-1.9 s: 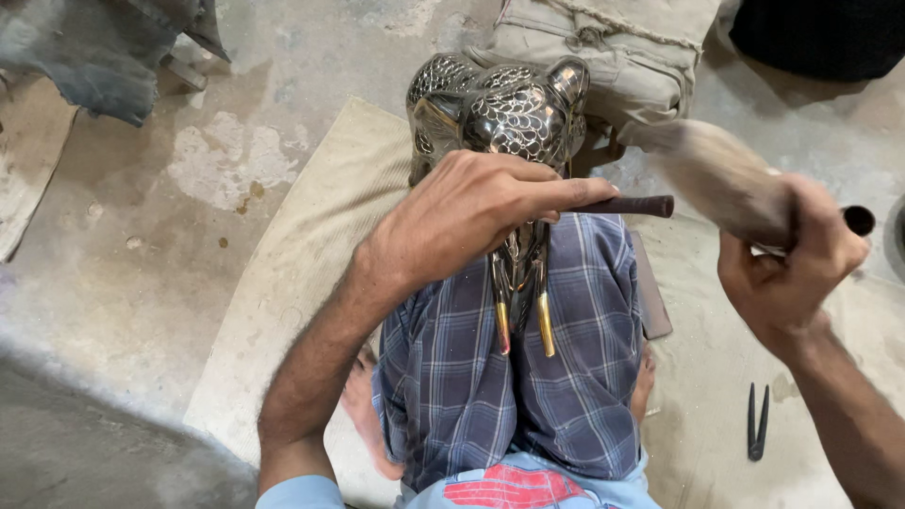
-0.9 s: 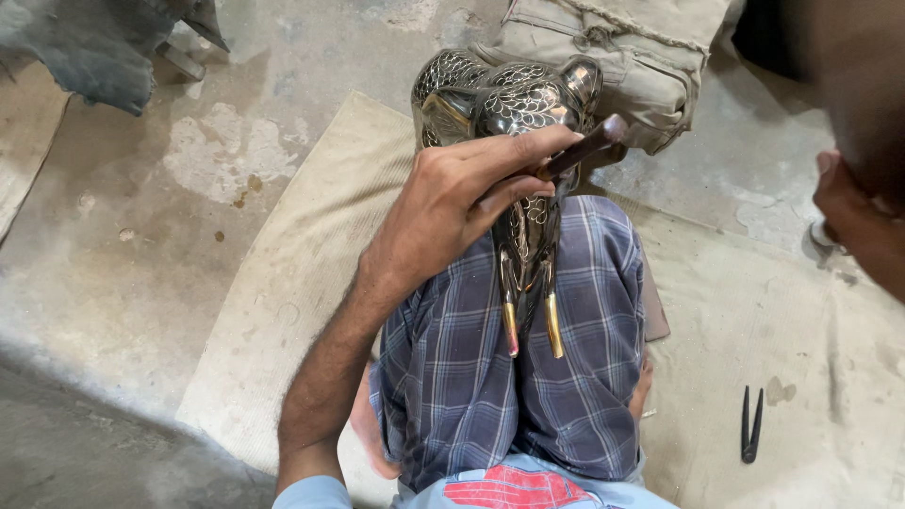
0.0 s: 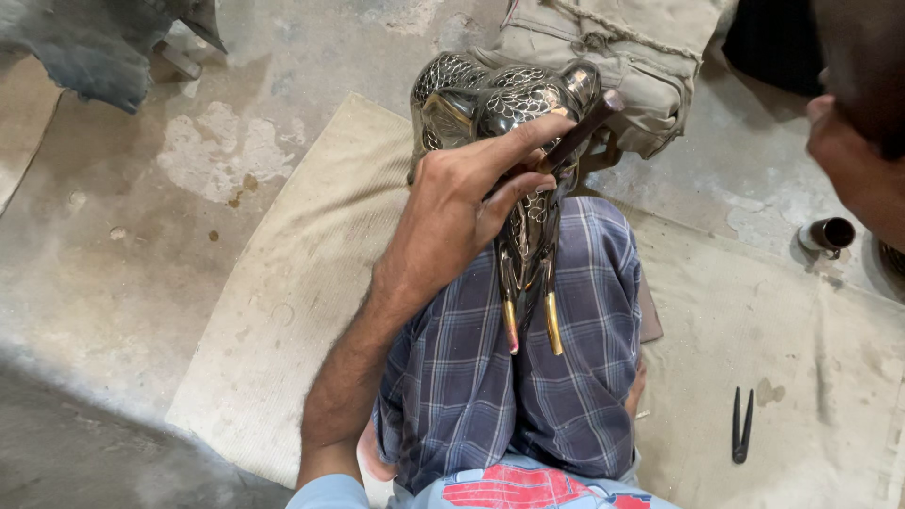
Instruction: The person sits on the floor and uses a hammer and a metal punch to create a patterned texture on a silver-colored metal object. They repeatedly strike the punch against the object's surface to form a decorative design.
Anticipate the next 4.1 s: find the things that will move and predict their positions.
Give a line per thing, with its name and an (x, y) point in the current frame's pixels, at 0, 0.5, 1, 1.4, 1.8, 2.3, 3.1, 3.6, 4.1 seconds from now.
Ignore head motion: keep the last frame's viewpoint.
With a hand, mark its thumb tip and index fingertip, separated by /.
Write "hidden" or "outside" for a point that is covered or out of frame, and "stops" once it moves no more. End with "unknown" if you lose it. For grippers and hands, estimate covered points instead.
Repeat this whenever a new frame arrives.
wooden bat mallet: (865, 71) (872, 36) (826, 26) outside (619, 45) (552, 69) (459, 109) (510, 103) (705, 36)
dark metal punch: (577, 136) (561, 128) (541, 121) (515, 140) (506, 146) (479, 161) (473, 181) (489, 176) (532, 138)
left hand: (548, 181)/(565, 112) (546, 179)/(545, 112) (539, 175)/(528, 113) (526, 178)/(507, 124) (521, 181)/(493, 131) (513, 182)/(473, 145) (513, 191)/(476, 174) (519, 191)/(485, 164) (536, 190)/(519, 130)
right hand: (819, 110)/(809, 15) (802, 97)/(788, 5) (812, 83)/outside (798, 91)/(780, 6) (766, 88)/(743, 12) (713, 62)/(677, 1) (559, 87)/(509, 39) (666, 90)/outside (771, 114)/(752, 21)

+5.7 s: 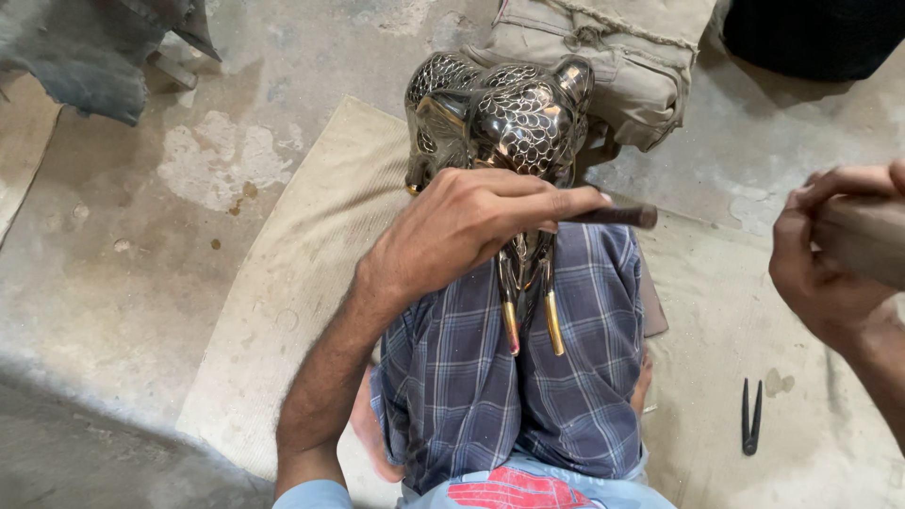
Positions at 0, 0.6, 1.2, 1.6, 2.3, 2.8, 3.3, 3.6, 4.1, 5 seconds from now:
wooden bat mallet: (863, 240) (743, 114) (650, 22) (521, 20) (420, 53) (591, 28) (614, 170) (686, 225) (726, 236) (669, 71)
dark metal punch: (597, 215) (471, 156) (471, 159) (470, 160) (451, 167) (505, 153) (604, 194) (607, 206) (596, 209) (529, 154)
left hand: (543, 221)/(598, 189) (501, 189)/(476, 140) (506, 191)/(475, 147) (504, 190)/(474, 151) (496, 189)/(460, 170) (522, 188)/(504, 135) (551, 215)/(608, 171) (560, 212)/(612, 180) (545, 210)/(599, 184) (529, 197)/(522, 143)
right hand: (830, 201)/(829, 188) (779, 177)/(787, 91) (744, 86)/(678, 23) (690, 58)/outside (587, 60)/(508, 12) (669, 86)/(676, 4) (659, 238)/(675, 171) (683, 245)/(714, 225) (683, 252)/(721, 233) (749, 121)/(734, 34)

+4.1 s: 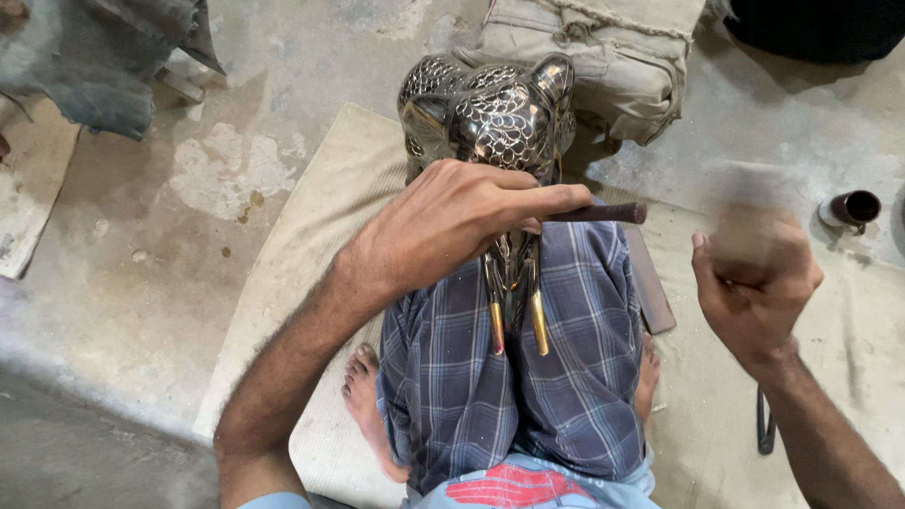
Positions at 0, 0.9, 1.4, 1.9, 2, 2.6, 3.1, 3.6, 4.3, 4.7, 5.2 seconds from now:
wooden bat mallet: (747, 229) (655, 62) (615, 88) (656, 128) (830, 102) (693, 177) (637, 106) (549, 0) (364, 64) (311, 81) (474, 88)
dark metal punch: (587, 213) (512, 160) (514, 159) (571, 172) (583, 173) (594, 219) (436, 176) (439, 175) (432, 168) (431, 182) (454, 178)
left hand: (534, 217)/(587, 187) (517, 204)/(503, 150) (519, 203)/(506, 145) (539, 212)/(561, 150) (540, 219)/(570, 156) (521, 221)/(573, 189) (476, 205)/(437, 164) (477, 199)/(437, 165) (477, 197)/(441, 165) (478, 202)/(435, 178) (490, 196)/(452, 150)
right hand: (700, 248)/(740, 227) (752, 109)/(720, 17) (748, 118)/(719, 47) (738, 161)/(759, 84) (741, 173)/(763, 106) (726, 206)/(748, 147) (724, 133)/(673, 54) (671, 47)/outside (435, 63)/(395, 24) (485, 71)/(399, 6) (643, 85)/outside

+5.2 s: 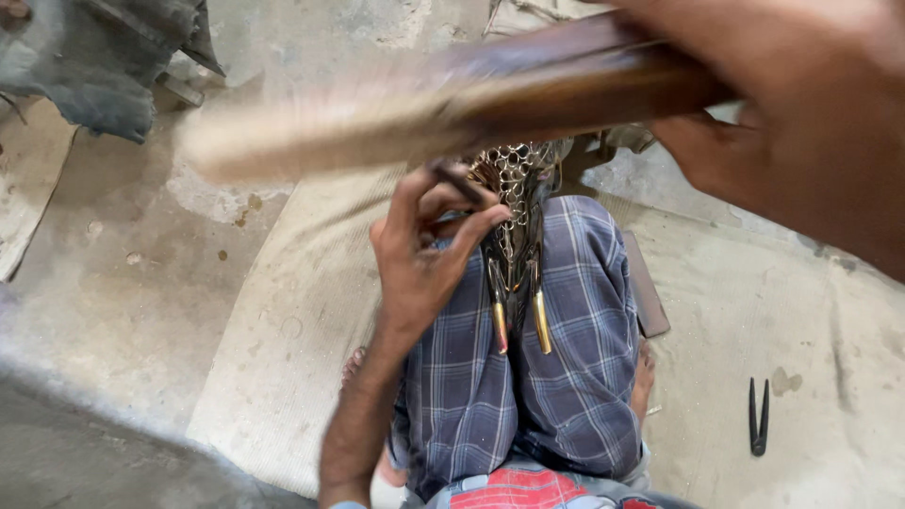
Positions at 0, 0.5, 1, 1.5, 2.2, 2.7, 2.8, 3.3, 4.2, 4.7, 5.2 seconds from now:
wooden bat mallet: (488, 102) (721, 159) (784, 281) (657, 236) (640, 108) (512, 91) (567, 138) (635, 121) (674, 172) (625, 139) (521, 88)
dark metal punch: (464, 188) (626, 212) (625, 235) (615, 222) (490, 198) (495, 193) (510, 199) (551, 178) (601, 195) (456, 183) (459, 189)
left hand: (499, 205)/(462, 160) (581, 230)/(632, 187) (569, 224)/(635, 210) (553, 222)/(612, 206) (516, 217)/(481, 174) (518, 217)/(490, 180) (522, 216)/(498, 174) (546, 215)/(545, 153) (543, 218)/(590, 178) (494, 215)/(450, 167) (498, 217)/(457, 177)
right hand: (649, 99)/(610, 13) (665, 239)/(699, 200) (671, 257)/(701, 248) (662, 265)/(684, 247) (694, 186)/(724, 101) (711, 134)/(662, 47) (705, 126)/(657, 42) (732, 159)/(732, 74) (695, 239)/(723, 183) (725, 161)/(680, 98) (698, 63)/(619, 22)

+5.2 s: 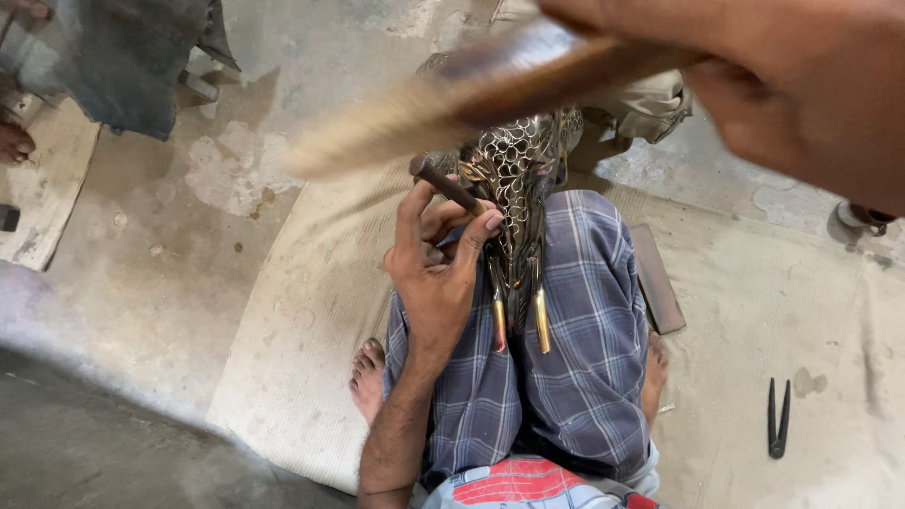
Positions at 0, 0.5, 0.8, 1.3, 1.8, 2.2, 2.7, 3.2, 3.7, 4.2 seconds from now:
wooden bat mallet: (502, 85) (441, 116) (362, 137) (374, 204) (373, 269) (482, 230) (483, 242) (542, 169) (603, 126) (749, 156)
dark metal punch: (450, 188) (439, 203) (434, 211) hidden hidden hidden hidden (494, 222) (527, 190) (589, 179)
left hand: (489, 216)/(447, 176) (483, 219)/(440, 196) (482, 220)/(439, 203) (486, 224)/(441, 206) (485, 254)/(468, 240) (481, 264)/(464, 250) (482, 265)/(467, 247) (504, 231)/(479, 210) (530, 221)/(516, 167) (553, 226)/(577, 166)
right hand: (691, 53)/(601, 12) (564, 70)/(497, 40) (565, 110)/(479, 59) (507, 156)/(414, 99) (545, 181)/(406, 146) (621, 202)/(524, 186) (618, 196)/(498, 178) (679, 160)/(605, 73) (743, 130)/(708, 47) (737, 202)/(757, 134)

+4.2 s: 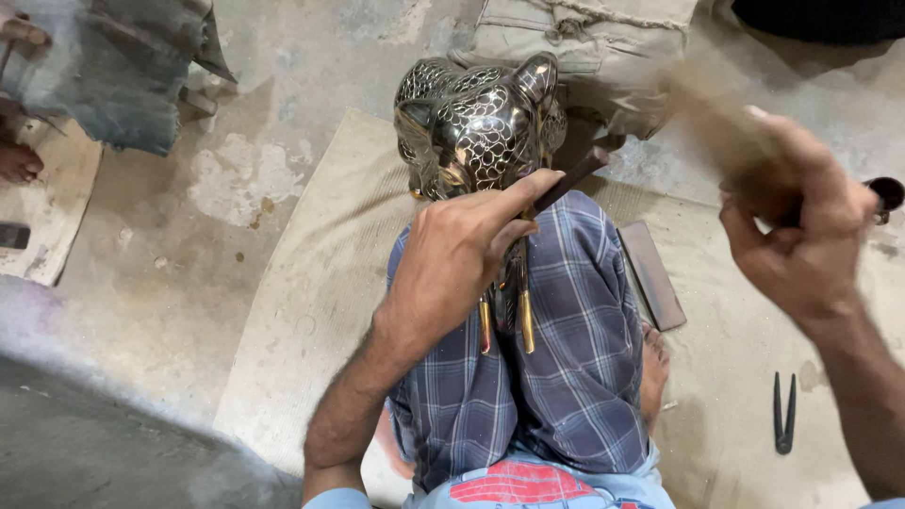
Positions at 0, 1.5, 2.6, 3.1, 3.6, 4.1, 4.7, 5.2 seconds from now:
wooden bat mallet: (735, 148) (576, 73) (427, 191) (436, 248) (432, 240) (468, 189) (601, 144) (780, 110)
dark metal punch: (568, 180) (461, 209) (437, 230) hidden hidden hidden (517, 198) (543, 202)
left hand: (535, 228)/(555, 167) (486, 233)/(447, 190) (473, 236)/(423, 210) (471, 258)/(439, 242) (470, 254)/(449, 235) (493, 240)/(465, 220) (516, 236)/(505, 184) (525, 243)/(534, 183)
right hand: (727, 195)/(741, 125) (714, 117)/(634, 57) (531, 153)/(434, 93) (579, 200)/(498, 147) (594, 188)/(488, 134) (654, 141)/(570, 87) (710, 160)/(691, 96) (707, 176)/(755, 122)

